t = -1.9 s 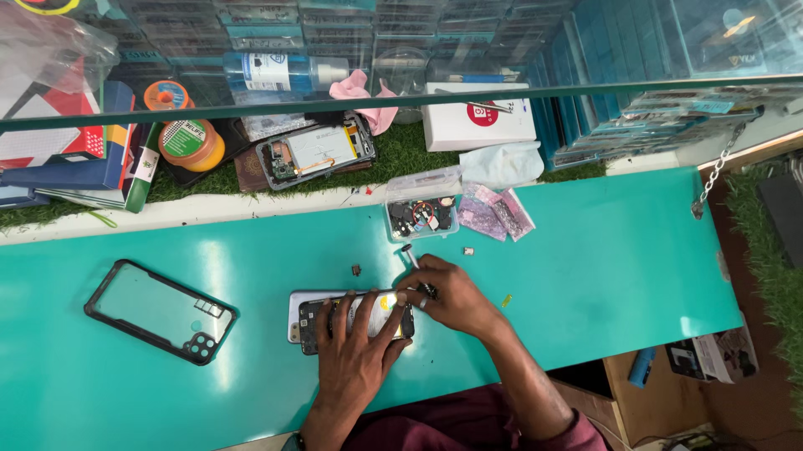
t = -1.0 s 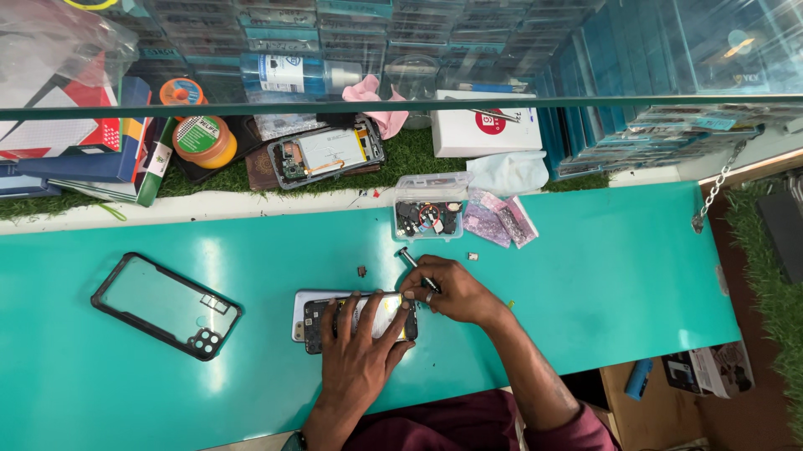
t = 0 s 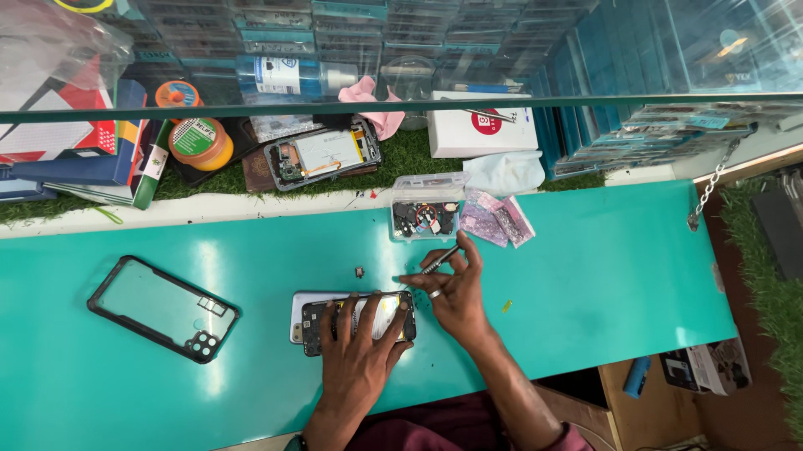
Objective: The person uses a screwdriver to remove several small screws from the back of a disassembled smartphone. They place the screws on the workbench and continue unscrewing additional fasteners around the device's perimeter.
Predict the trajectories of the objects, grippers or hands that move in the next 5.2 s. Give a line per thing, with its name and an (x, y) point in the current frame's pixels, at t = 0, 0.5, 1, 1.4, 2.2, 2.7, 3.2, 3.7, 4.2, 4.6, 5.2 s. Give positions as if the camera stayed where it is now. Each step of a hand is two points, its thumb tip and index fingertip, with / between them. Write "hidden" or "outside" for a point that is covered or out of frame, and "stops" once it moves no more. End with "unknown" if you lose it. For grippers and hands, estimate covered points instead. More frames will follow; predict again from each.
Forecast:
silver precision screwdriver: (435, 263) (428, 269) (407, 283) (406, 285) (411, 284) (404, 254) (421, 264) (421, 284) (420, 279) (425, 298) (417, 298)
small metal phone component: (359, 272) (359, 272) (359, 272) (359, 272) (359, 272) (359, 272) (377, 285) (397, 299) (402, 295) (360, 278) (361, 277)
left hand: (410, 347)/(403, 306) (410, 345)/(404, 306) (411, 344)/(401, 307) (409, 343)/(400, 308) (408, 342)/(398, 305) (410, 345)/(397, 301) (350, 277)/(353, 268) (392, 306)/(384, 297) (397, 305)/(392, 297) (363, 290)/(358, 283) (404, 345)/(390, 311)
right hand: (423, 279)/(457, 234) (416, 286)/(448, 244) (399, 303)/(417, 264) (404, 303)/(416, 269) (404, 295)/(424, 269) (393, 261)/(384, 227) (405, 268)/(398, 253) (409, 305)/(402, 294) (415, 297)/(409, 297) (430, 320)/(419, 308) (427, 319)/(411, 304)

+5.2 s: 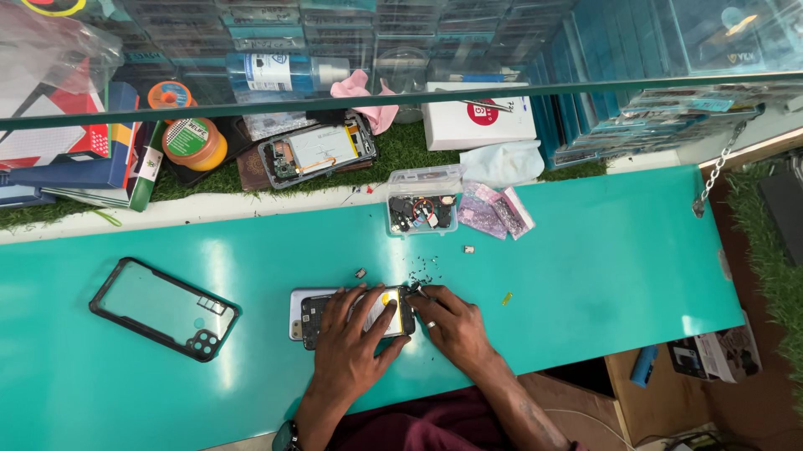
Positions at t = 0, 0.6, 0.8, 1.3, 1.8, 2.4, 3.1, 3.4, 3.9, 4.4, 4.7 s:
silver precision screwdriver: (418, 292) (456, 275) (422, 287) (460, 287) (441, 316) (464, 285) (447, 288) stops
left hand: (405, 340)/(390, 306) (404, 339)/(397, 311) (405, 337)/(400, 310) (406, 339)/(399, 313) (406, 339)/(398, 314) (399, 337)/(407, 320) stops
right hand: (429, 313)/(412, 299) (449, 292)/(441, 268) (413, 309)/(410, 297) (446, 297)/(450, 290) (423, 314)/(444, 301) (461, 285)/(460, 265) (443, 298)/(473, 262) stops

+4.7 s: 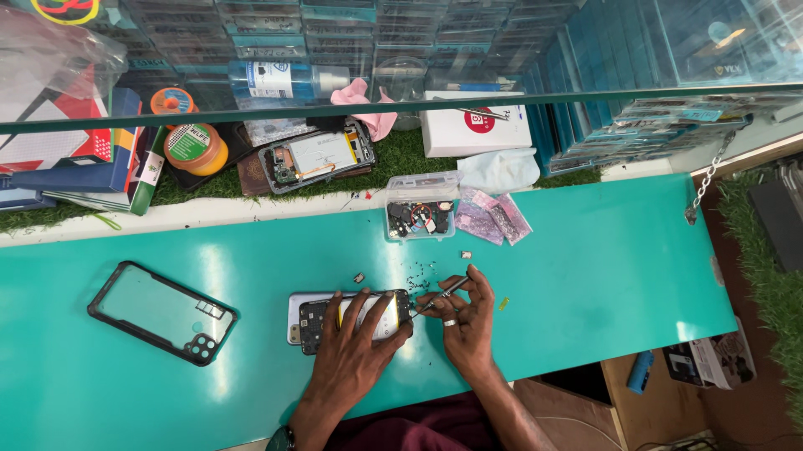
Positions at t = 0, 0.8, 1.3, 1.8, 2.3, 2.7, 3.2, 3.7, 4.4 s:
silver precision screwdriver: (444, 293) (441, 301) (420, 313) (414, 312) (371, 244) (367, 257) (455, 300) (459, 296) (434, 286)
opened smartphone with exposed battery: (355, 321) (355, 321) (355, 321) (345, 317) (322, 292) stops
lavender phone back cover: (338, 317) (338, 317) (338, 317) (328, 315) (303, 302) stops
left hand: (395, 344)/(406, 324) (396, 345)/(407, 325) (398, 344)/(403, 322) (390, 333)/(387, 307) (370, 287)/(348, 271) (370, 286)/(348, 270) (368, 291)/(345, 275) (370, 294)/(346, 278) (372, 296)/(348, 280)
right hand: (441, 302)/(471, 268) (430, 313)/(456, 285) (412, 332)/(433, 301) (411, 325)/(406, 294) (376, 258)/(381, 233) (375, 274)/(368, 246) (437, 310)/(435, 302) (440, 305)/(436, 297) (430, 309)/(429, 303)

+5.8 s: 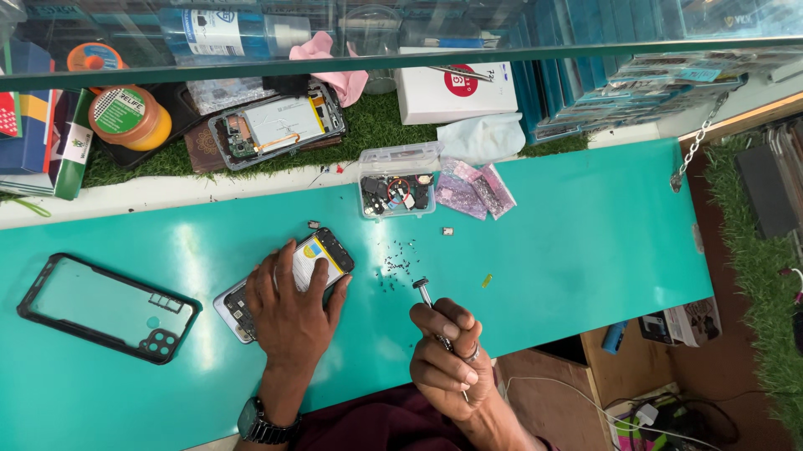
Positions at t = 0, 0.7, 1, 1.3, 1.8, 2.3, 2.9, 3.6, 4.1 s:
silver precision screwdriver: (440, 332) (465, 269) (471, 268) (472, 267) (480, 271) (480, 303) (471, 305) (426, 288) (380, 243)
left hand: (346, 277)/(319, 261) (365, 287)/(356, 281) (384, 278)/(375, 277) (387, 278)/(381, 272) (374, 294)/(371, 289) (405, 318)/(385, 320) (401, 314)/(389, 316) (379, 314)/(375, 298) (338, 287)/(341, 263)
right hand: (478, 322)/(469, 329) (436, 276)/(434, 272) (440, 271)/(437, 264) (439, 270)/(436, 266) (462, 270)/(471, 238) (460, 318)/(536, 269) (443, 314)/(509, 285) (405, 296)/(452, 268) (374, 257)/(393, 214)

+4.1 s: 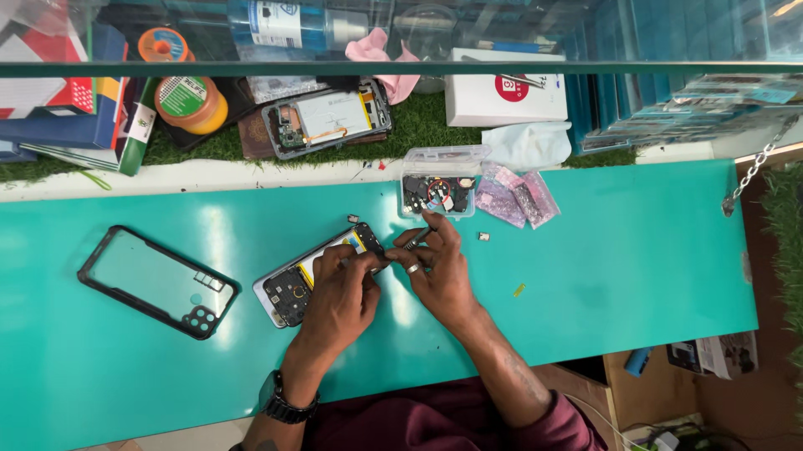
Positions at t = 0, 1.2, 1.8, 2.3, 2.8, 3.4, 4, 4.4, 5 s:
silver precision screwdriver: (413, 242) (381, 256) (385, 258) (380, 264) (466, 221) (443, 212) (507, 255) (514, 263) (516, 291)
left hand: (369, 282)/(375, 259) (373, 277)/(366, 243) (371, 274)/(347, 233) (371, 276)/(347, 235) (373, 273)/(350, 237) (373, 273)/(353, 239) (428, 247)/(423, 242) (421, 261)/(418, 253) (405, 292)/(392, 270)
right hand: (405, 255)/(429, 215) (396, 276)/(375, 242) (388, 270)/(381, 234) (389, 276)/(378, 260) (455, 248)/(453, 239) (443, 246)/(444, 241) (528, 268)/(509, 268) (518, 285)/(516, 285) (527, 344)/(529, 329)

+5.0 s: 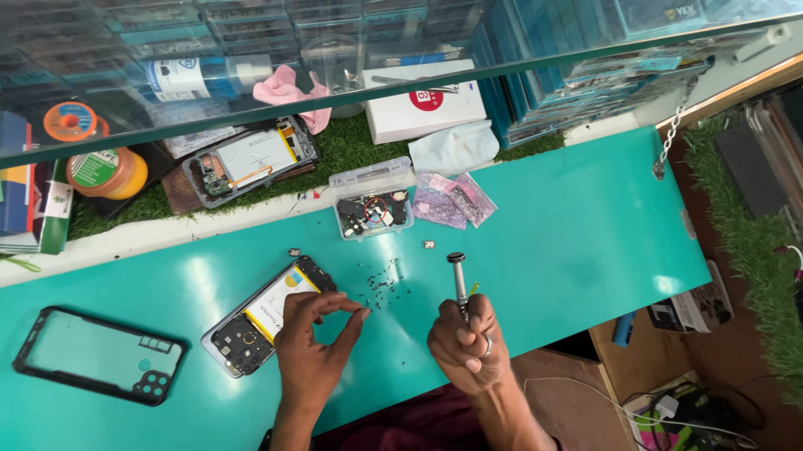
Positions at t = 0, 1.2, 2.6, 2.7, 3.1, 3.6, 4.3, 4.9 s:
silver precision screwdriver: (462, 293) (468, 279) (353, 223) (351, 223) (355, 213) (350, 216) (370, 227) (342, 224)
left hand: (363, 313)/(343, 295) (399, 347)/(357, 326) (313, 300)/(285, 281) (313, 300)/(285, 281) (316, 298)/(291, 280) (315, 298)/(294, 281) (321, 305)/(321, 285) (335, 319)/(324, 281)
right hand: (481, 343)/(480, 328) (498, 315)/(491, 304) (328, 277)/(324, 266) (326, 278)/(321, 266) (330, 270)/(325, 259) (336, 273)/(324, 258) (376, 248)/(389, 196) (336, 235)/(351, 183)

